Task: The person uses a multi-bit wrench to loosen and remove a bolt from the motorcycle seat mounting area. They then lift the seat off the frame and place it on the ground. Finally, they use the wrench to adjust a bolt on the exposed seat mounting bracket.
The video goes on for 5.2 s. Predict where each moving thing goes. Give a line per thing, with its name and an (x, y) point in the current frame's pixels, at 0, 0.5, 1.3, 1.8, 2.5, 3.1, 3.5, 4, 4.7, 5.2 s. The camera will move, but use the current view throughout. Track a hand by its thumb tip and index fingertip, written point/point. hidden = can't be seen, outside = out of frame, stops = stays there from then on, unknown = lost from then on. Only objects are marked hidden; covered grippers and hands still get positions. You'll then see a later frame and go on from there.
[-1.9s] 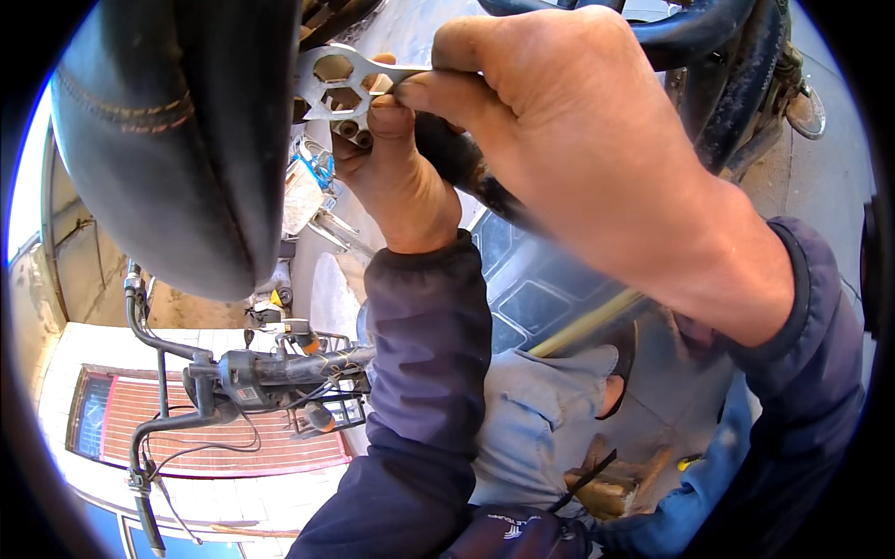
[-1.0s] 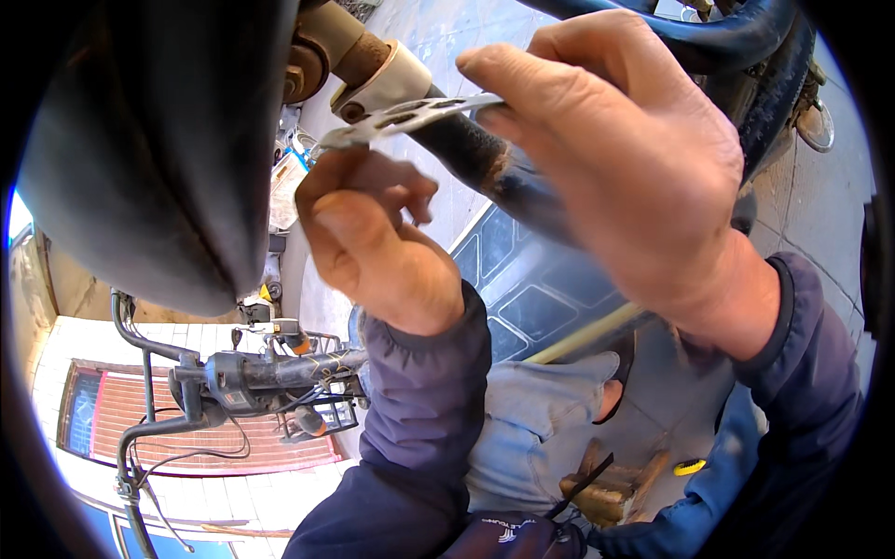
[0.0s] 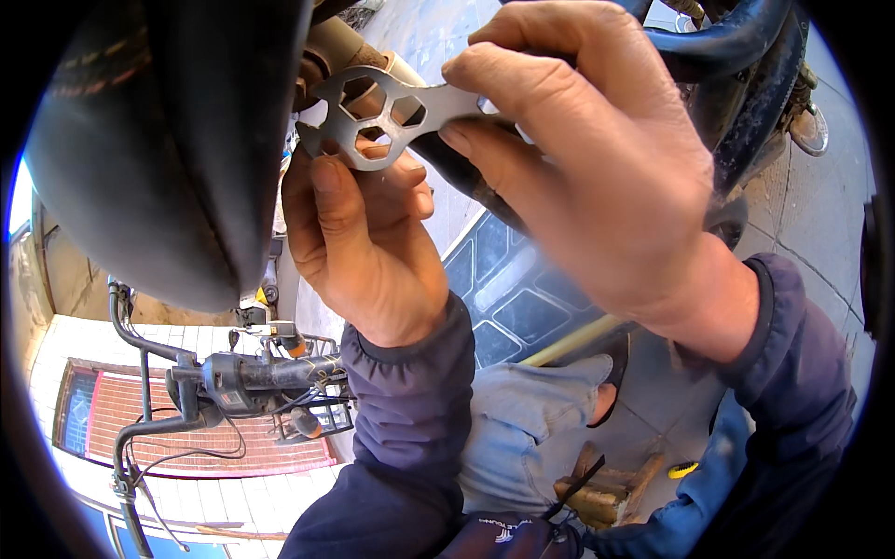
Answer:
flat silver multi-hole wrench: (436, 106) (439, 106) (496, 127) (653, 87) (542, 203) (432, 139) (401, 187) (397, 183) (390, 188) (375, 171)
left hand: (303, 179)/(318, 138) (304, 162)/(320, 135) (315, 193)/(366, 138) (436, 186)/(511, 145) (337, 191)/(414, 145) (303, 194)/(377, 152) (311, 194)/(378, 158) (305, 230)/(395, 164) (338, 210)/(408, 166) (349, 177)/(399, 160)
right hand: (483, 136)/(457, 91) (474, 140)/(460, 99) (521, 153)/(526, 105) (614, 228)/(587, 95) (618, 194)/(591, 180) (496, 193)/(496, 196) (439, 238)/(441, 232) (430, 235)/(427, 228) (410, 213)/(431, 233) (409, 197)/(415, 214)

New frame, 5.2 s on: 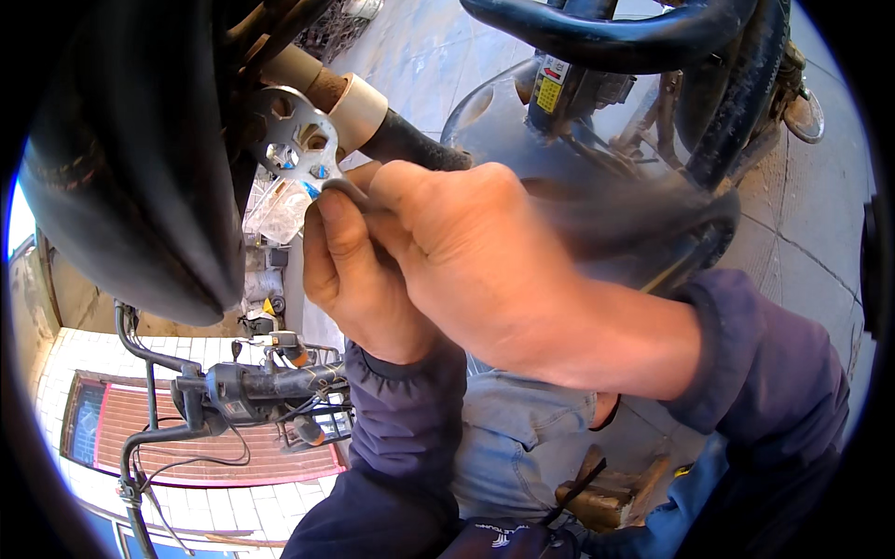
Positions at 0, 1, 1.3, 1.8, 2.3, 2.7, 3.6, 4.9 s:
flat silver multi-hole wrench: (347, 190) (338, 173) (355, 167) (333, 177) (374, 134) (385, 146) (387, 164) (388, 188)
left hand: (323, 197)/(372, 177) (298, 162)/(344, 164) (304, 158)/(349, 142) (278, 165)/(319, 148) (311, 144)/(344, 143) (326, 143)/(351, 142) (347, 199)/(363, 162) (297, 213)/(310, 176)
right hand: (379, 214)/(387, 229) (374, 215)/(380, 224) (417, 218)/(423, 215) (385, 218)/(391, 220) (419, 148)/(443, 159) (434, 159)/(470, 175) (426, 192)/(446, 193) (476, 186)/(493, 180)

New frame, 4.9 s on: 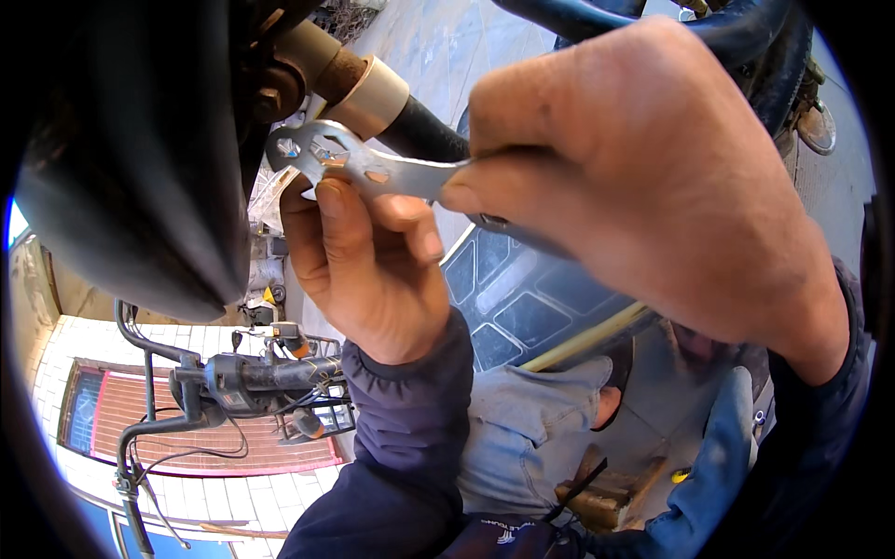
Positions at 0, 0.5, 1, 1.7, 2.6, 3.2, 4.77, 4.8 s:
flat silver multi-hole wrench: (408, 176) (337, 97) (323, 65) (321, 72) (373, 118) (436, 184) (349, 100) (350, 95)
left hand: (308, 200)/(322, 161) (260, 182)/(299, 141) (263, 181)/(315, 144) (275, 166)/(301, 154) (304, 221)/(352, 181) (398, 206)/(423, 205) (295, 189)/(332, 147) (294, 188)/(329, 148)
right hand: (504, 178)/(521, 173) (443, 115)/(459, 111) (446, 90)/(459, 84) (506, 83)/(513, 76) (532, 115)/(533, 95) (506, 177)/(513, 161) (548, 136)/(539, 134) (551, 131)/(542, 130)

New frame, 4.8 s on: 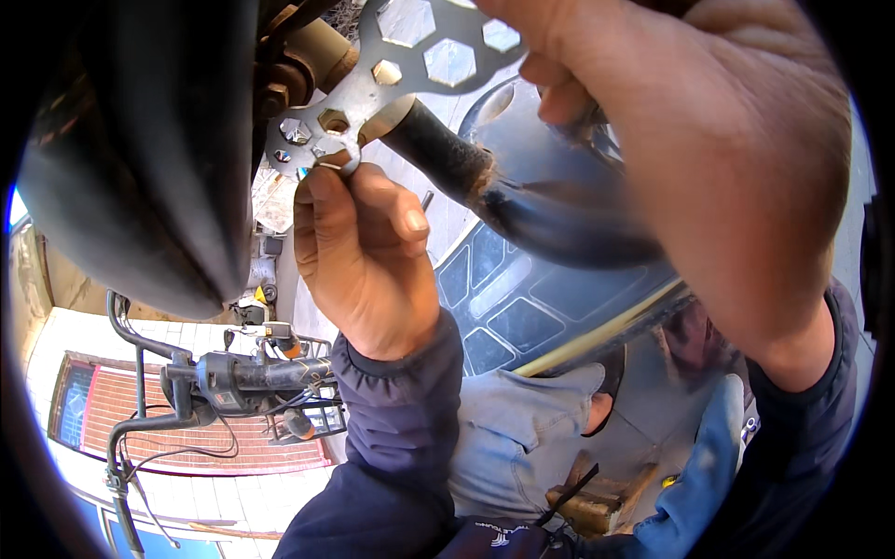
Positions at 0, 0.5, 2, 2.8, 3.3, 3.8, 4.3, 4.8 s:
flat silver multi-hole wrench: (359, 95) (360, 88) (421, 90) (366, 73) (383, 69) (363, 86) (344, 72) (338, 63)
left hand: (297, 187)/(334, 147) (314, 179)/(349, 153) (363, 199)/(393, 153) (335, 177)/(361, 137) (356, 189)/(374, 141) (320, 183)/(340, 143) (274, 176)/(326, 133) (251, 152)/(304, 131)
right hand: (558, 140)/(548, 138) (549, 130)/(536, 122) (609, 122)/(584, 101) (560, 134)/(535, 116) (575, 150)/(545, 127) (540, 161)/(513, 140) (496, 149)/(466, 129) (479, 144)/(446, 120)

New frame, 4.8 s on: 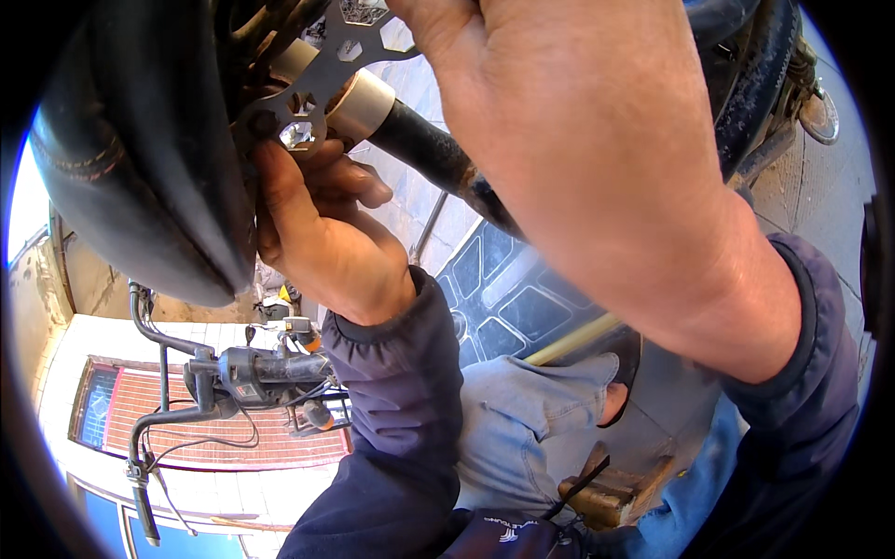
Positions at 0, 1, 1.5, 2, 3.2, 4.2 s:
flat silver multi-hole wrench: (324, 75) (327, 71) (343, 102) (320, 108) (396, 129) (389, 144)
left hand: (257, 159)/(303, 138) (296, 151)/(358, 161) (259, 189)/(299, 150) (285, 193)/(322, 164) (325, 221)/(365, 184) (334, 211)/(371, 177)
right hand: (455, 138)/(427, 118) (528, 100)/(485, 77) (525, 109)/(479, 79) (495, 118)/(452, 84) (520, 101)/(469, 58) (541, 121)/(490, 66)

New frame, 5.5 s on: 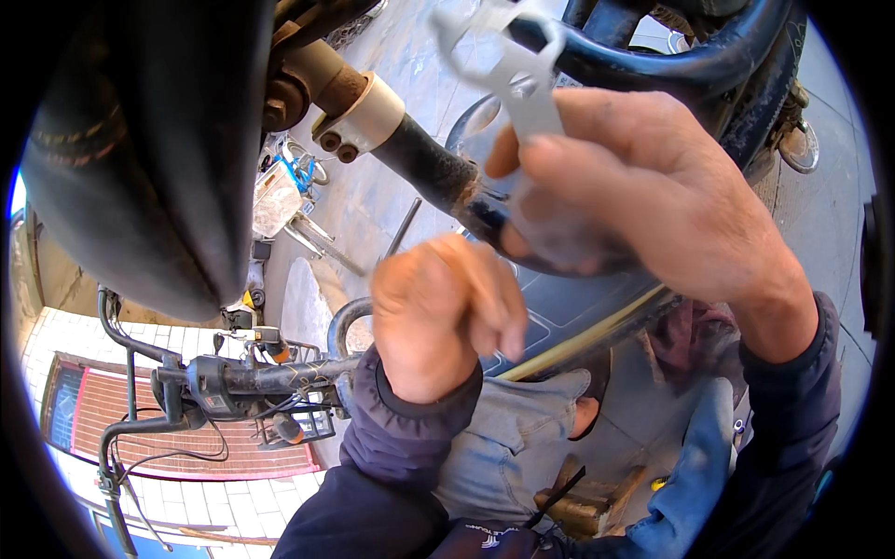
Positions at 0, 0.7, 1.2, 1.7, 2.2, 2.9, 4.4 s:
flat silver multi-hole wrench: (538, 123) (461, 197) (395, 130) (343, 96) (344, 79) (331, 92) (382, 179)
left hand: (401, 273)/(501, 307) (345, 213)/(393, 198) (310, 201)/(337, 154) (273, 187)/(304, 140) (266, 165)/(331, 156) (261, 182)/(308, 165) (304, 234)/(353, 188)
right hand: (528, 164)/(508, 174) (540, 202)/(531, 187) (516, 145)/(508, 129) (459, 130)/(460, 120) (478, 100)/(477, 97) (517, 86)/(517, 85) (404, 224)/(424, 218)

